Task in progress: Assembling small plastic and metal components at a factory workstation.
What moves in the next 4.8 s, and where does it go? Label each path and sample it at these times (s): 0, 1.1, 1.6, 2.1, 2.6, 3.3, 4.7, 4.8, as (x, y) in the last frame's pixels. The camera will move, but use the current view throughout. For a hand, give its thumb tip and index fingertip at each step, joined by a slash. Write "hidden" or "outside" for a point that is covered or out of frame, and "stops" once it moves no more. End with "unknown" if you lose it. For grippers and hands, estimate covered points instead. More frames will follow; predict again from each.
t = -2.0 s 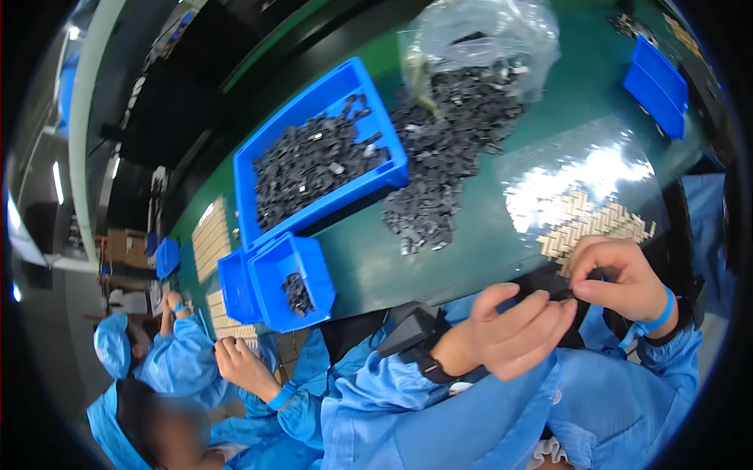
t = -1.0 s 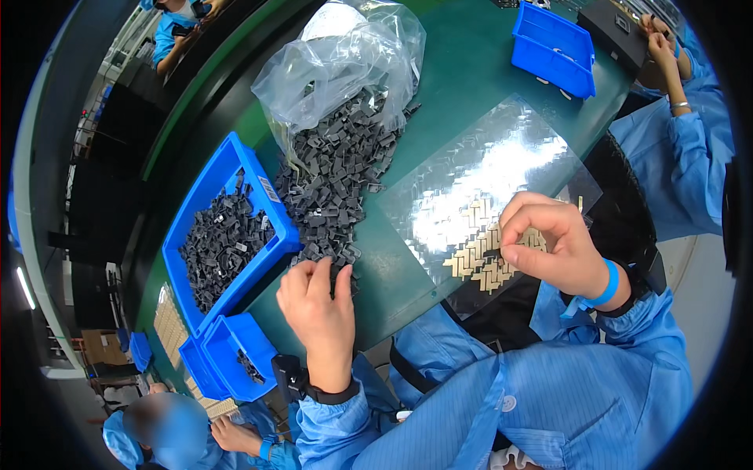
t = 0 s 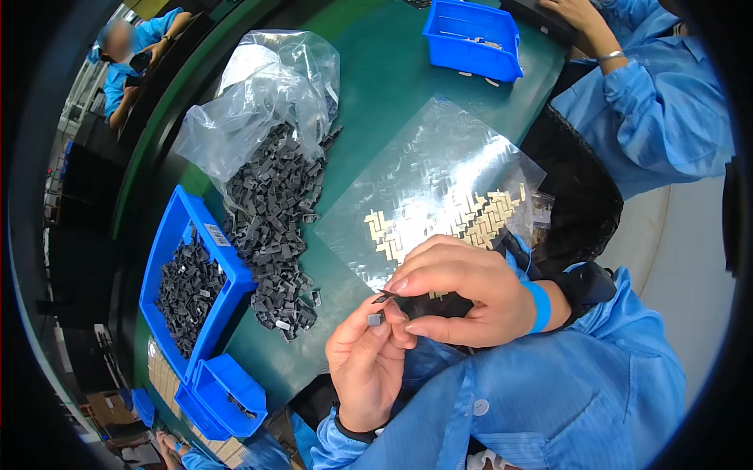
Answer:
small dark plastic housing: (374, 320) (394, 313) (394, 312) (395, 312) (396, 314) (398, 316) (394, 322) (398, 326)
left hand: (377, 331)/(381, 296) (389, 332)/(382, 301) stops
right hand: (412, 332)/(399, 289) (411, 313)/(409, 308) (406, 316)/(411, 310) (406, 317)/(410, 311) (405, 318)/(409, 312) (405, 319)/(417, 316) (409, 327)/(410, 320) (406, 328)/(412, 328)

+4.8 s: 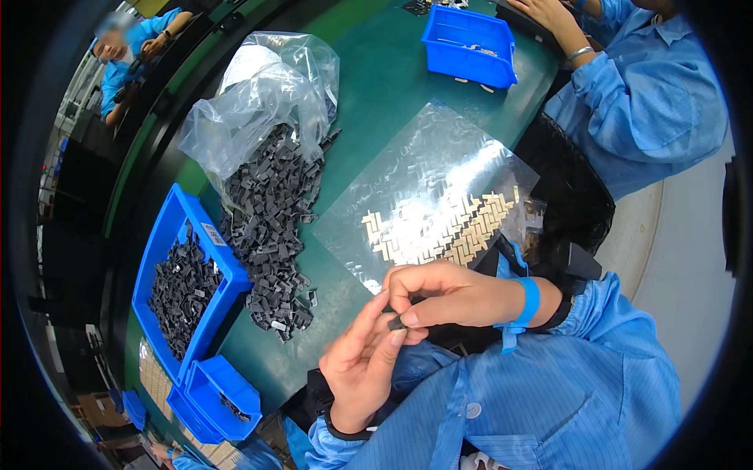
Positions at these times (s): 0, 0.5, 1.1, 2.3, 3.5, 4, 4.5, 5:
small dark plastic housing: (397, 323) (390, 329) (429, 350) hidden hidden hidden (418, 316) hidden
small gold sticker: hidden hidden hidden hidden (416, 213) (418, 258) (421, 314) hidden
left hand: (399, 337)/(382, 295) (400, 342)/(389, 304) (395, 357)/(414, 341) (395, 298)/(379, 282) (439, 297)/(394, 269) (407, 354)/(394, 337) (415, 332)/(423, 313) (421, 329)/(427, 315)
right hand: (405, 324)/(410, 325) (393, 329)/(409, 334) (432, 362)/(449, 309) (410, 299)/(402, 277) (434, 210)/(428, 210) (434, 269)/(432, 266) (431, 331)/(415, 307) (433, 320)/(430, 310)

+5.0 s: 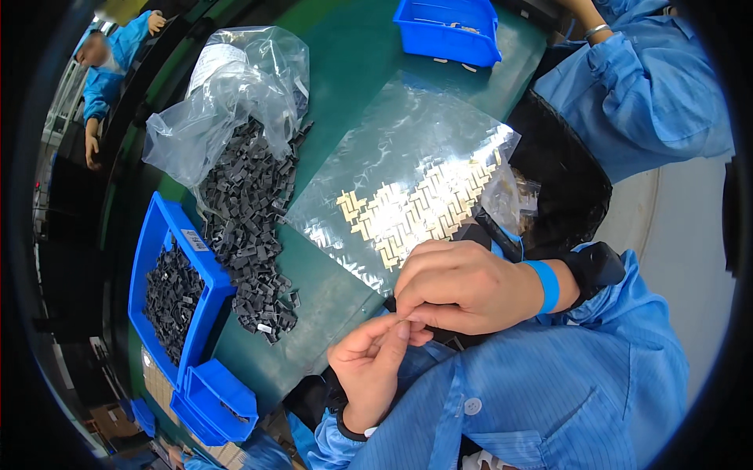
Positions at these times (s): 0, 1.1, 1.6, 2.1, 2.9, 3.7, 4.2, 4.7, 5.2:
small dark plastic housing: hidden (400, 314) (391, 310) (382, 313) (369, 308) (354, 311) (389, 328) (422, 343) hidden
small gold sticker: hidden (401, 312) (387, 306) (388, 322) (369, 307) (351, 310) (390, 329) (427, 344) hidden
left hand: (403, 331)/(410, 315) (400, 326)/(403, 315) (390, 324)/(394, 313) (378, 323)/(376, 313) (367, 323)/(383, 318) (356, 321)/(362, 307) (392, 340)/(398, 337) (408, 359)/(418, 353) (380, 315)/(352, 300)
right hand: (414, 323)/(409, 313) (412, 307)/(417, 297) (407, 319)/(403, 313) (400, 321)/(389, 321) (389, 319)/(371, 309) (420, 281)/(405, 277) (559, 160)/(560, 159) (430, 335)/(428, 329) (412, 275)/(419, 266)

